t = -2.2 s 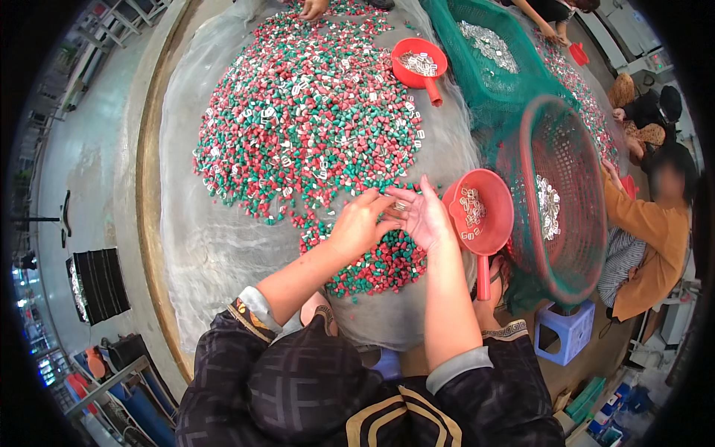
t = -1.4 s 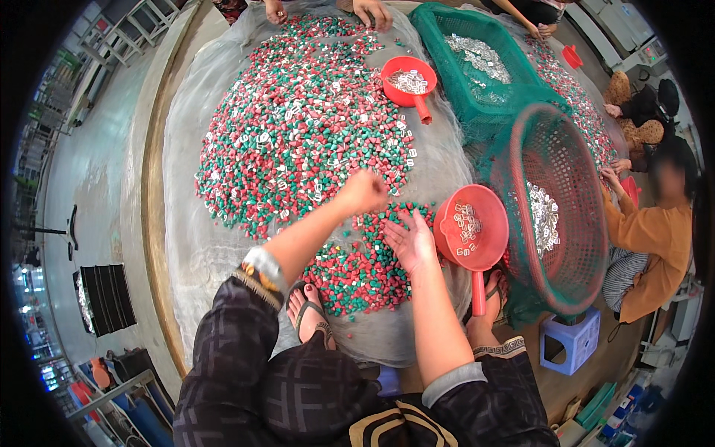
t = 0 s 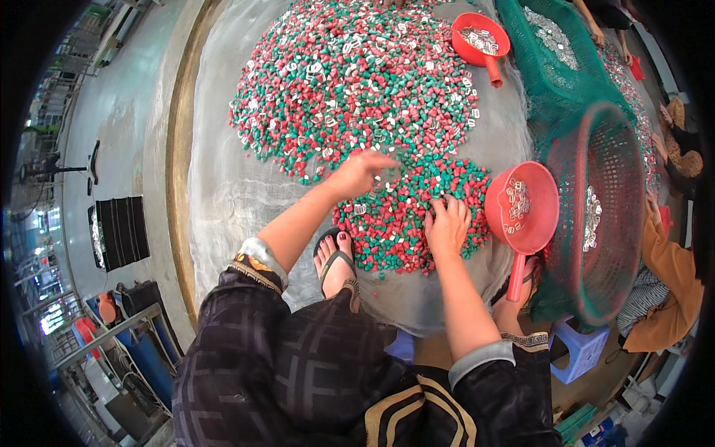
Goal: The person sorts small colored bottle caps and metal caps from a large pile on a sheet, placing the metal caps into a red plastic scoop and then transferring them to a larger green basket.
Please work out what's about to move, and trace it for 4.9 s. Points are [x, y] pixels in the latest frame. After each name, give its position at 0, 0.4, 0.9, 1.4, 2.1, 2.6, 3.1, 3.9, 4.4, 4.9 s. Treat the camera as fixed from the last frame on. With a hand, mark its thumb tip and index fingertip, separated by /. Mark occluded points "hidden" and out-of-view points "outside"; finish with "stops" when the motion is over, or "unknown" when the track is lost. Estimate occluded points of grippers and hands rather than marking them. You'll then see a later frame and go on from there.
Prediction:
small bunch of silver metal buckles: hidden hidden hidden hidden [405, 223] [398, 219] [400, 218] [410, 208] hidden hidden
silver metal buckle: hidden hidden hidden hidden [358, 207] [358, 207] [358, 207] [348, 202] [369, 199] [446, 178]
left hand: [373, 176]/[396, 166] [366, 197]/[365, 191] [376, 196]/[375, 186] [398, 227]/[402, 212] [354, 189]/[349, 187] [359, 178]/[357, 179] [359, 197]/[357, 195] [353, 207]/[354, 201] [379, 206]/[377, 199] [435, 174]/[434, 171]
right hand: [431, 216]/[435, 204] [400, 213]/[402, 205] [396, 216]/[398, 210] [417, 194]/[401, 203] [404, 201]/[396, 213] [410, 193]/[388, 205] [418, 192]/[391, 203] [421, 186]/[402, 195] [511, 173]/[515, 171] [455, 172]/[450, 167]

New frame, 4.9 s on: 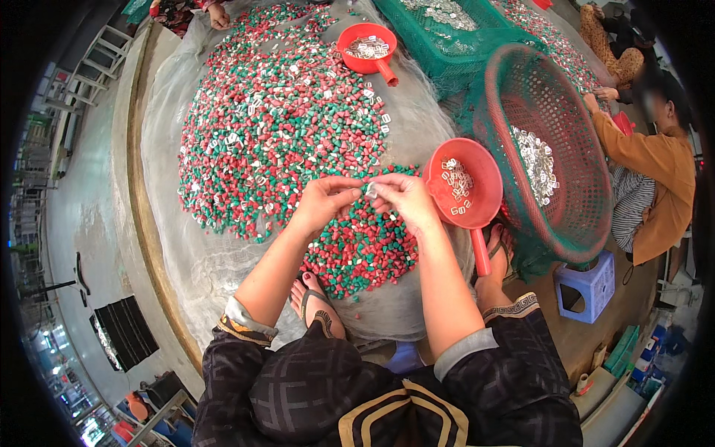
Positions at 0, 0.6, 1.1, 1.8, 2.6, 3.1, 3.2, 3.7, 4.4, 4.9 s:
silver metal buckle: hidden hidden hidden hidden [350, 233] [346, 228] [347, 228] [376, 196] [521, 143] hidden
left hand: [359, 193]/[359, 190] [357, 74]/[348, 58] [309, 234]/[304, 223] [306, 232]/[316, 211] [326, 251]/[323, 246] [317, 223]/[315, 217] [318, 225]/[314, 220] [314, 224]/[311, 222] [307, 221]/[312, 213] [334, 229]/[333, 223]
right hand: [378, 183]/[373, 180] [504, 157]/[510, 151] [364, 204]/[363, 201] [352, 253]/[346, 241] [352, 240]/[350, 233] [351, 224]/[349, 223] [352, 224]/[348, 222] [379, 195]/[377, 189] [544, 150]/[562, 155] [351, 194]/[343, 208]

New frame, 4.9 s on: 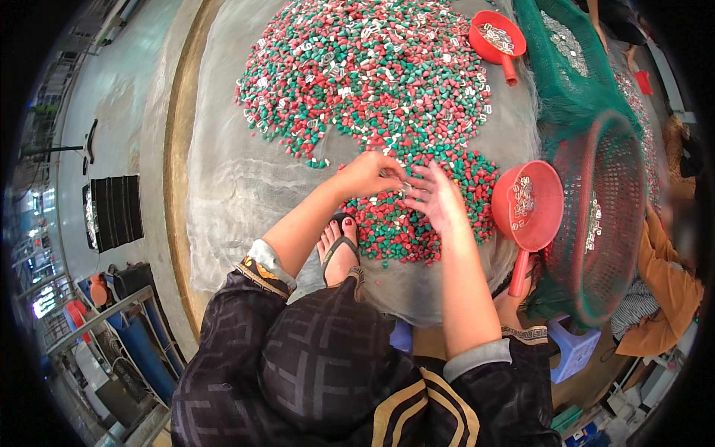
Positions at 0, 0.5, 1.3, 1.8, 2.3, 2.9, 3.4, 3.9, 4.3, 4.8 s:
small bunch of silver metal buckles: hidden hidden hidden [405, 213] [414, 200] [442, 187] [593, 226] hidden hidden hidden
left hand: [400, 187]/[400, 180] [361, 187]/[363, 177] [363, 186]/[359, 177] [391, 191]/[391, 188] [353, 133]/[393, 149] [382, 162]/[388, 146] [375, 167]/[381, 163] [396, 181]/[404, 171] [508, 41]/[492, 30] [360, 163]/[362, 157]
right hand: [433, 161]/[414, 170] [384, 199]/[386, 197] [393, 199]/[394, 199] [424, 172]/[384, 186] [415, 188]/[404, 176] [445, 167]/[439, 168] [611, 228]/[604, 212] [590, 199]/[571, 185] [566, 177]/[549, 167] [381, 217]/[376, 200]

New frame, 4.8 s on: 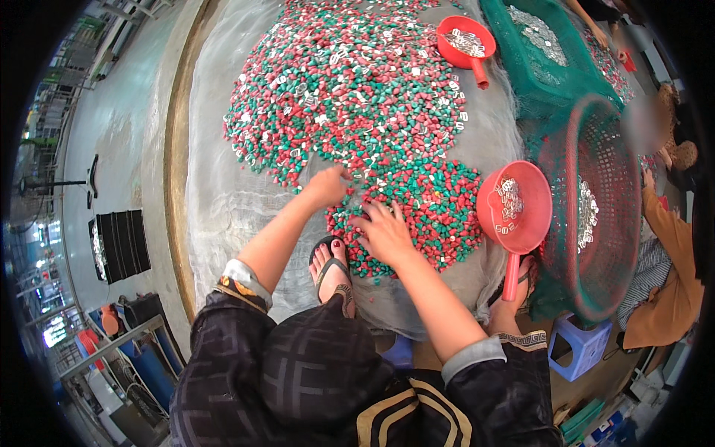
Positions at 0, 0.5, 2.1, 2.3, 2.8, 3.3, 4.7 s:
left hand: [343, 186]/[346, 180] [379, 186]/[382, 163] [345, 178]/[343, 171] [347, 176]/[345, 169] [352, 163]/[350, 155] [368, 184]/[364, 177] [380, 215]/[379, 207]
right hand: [368, 236]/[361, 220] [436, 210]/[443, 195] [422, 197]/[427, 182] [407, 197]/[410, 185] [409, 201]/[411, 195] [401, 211]/[403, 202] [431, 185]/[421, 198]

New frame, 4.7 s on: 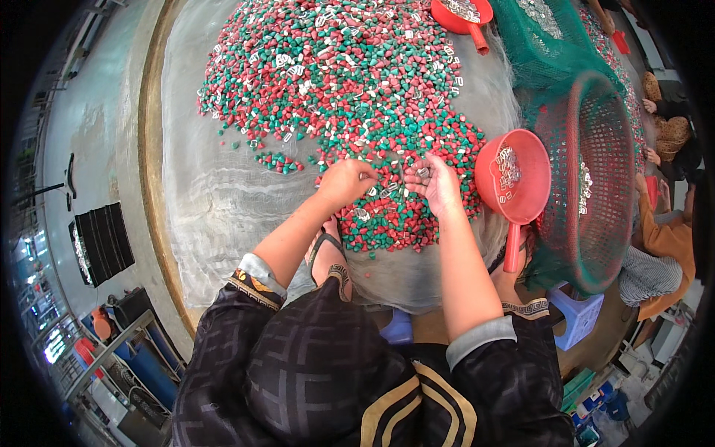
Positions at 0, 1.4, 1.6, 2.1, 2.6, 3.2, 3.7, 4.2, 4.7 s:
small bunch of silver metal buckles: [423, 172] hidden hidden hidden hidden [393, 192] [395, 181] [388, 184] [371, 188]
small bunch of silver metal buckles: hidden [366, 177] [362, 173] [356, 176] [348, 178] hidden hidden [343, 172] [352, 170]
left hand: [373, 185]/[372, 177] [352, 141]/[380, 157] [350, 139]/[377, 155] [374, 170]/[373, 169] [351, 172]/[360, 169] [369, 163]/[368, 151] [367, 175]/[365, 166] [343, 162]/[344, 160] [354, 184]/[353, 181]
right hand: [429, 153]/[417, 166] [394, 186]/[397, 177] [395, 187]/[397, 180] [388, 179]/[390, 177] [392, 202]/[395, 198] [393, 188]/[396, 188] [397, 182]/[399, 182] [390, 184]/[393, 184] [370, 186]/[375, 186]

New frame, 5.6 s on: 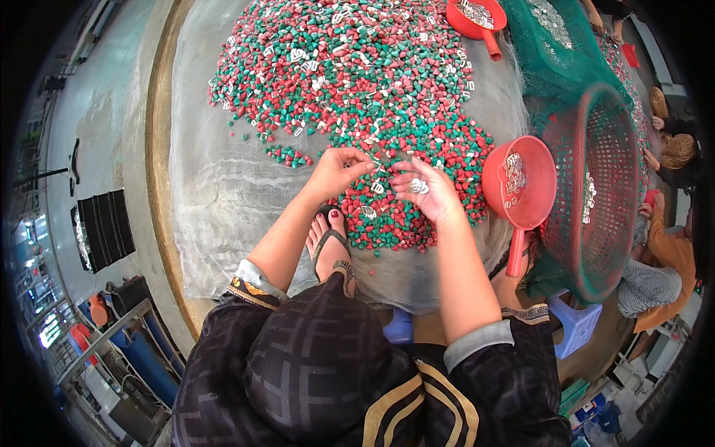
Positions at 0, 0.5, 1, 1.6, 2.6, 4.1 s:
small bunch of silver metal buckles: hidden hidden hidden hidden [390, 180] [527, 174]
left hand: [371, 168]/[367, 167] [345, 164]/[342, 165] [385, 171]/[386, 165] [362, 209]/[361, 201] [381, 193]/[380, 187] [362, 177]/[362, 171]
right hand: [418, 156]/[399, 166] [623, 164]/[611, 164] [419, 136]/[395, 158] [491, 149]/[493, 146] [400, 170]/[396, 174] [529, 171]/[529, 172]

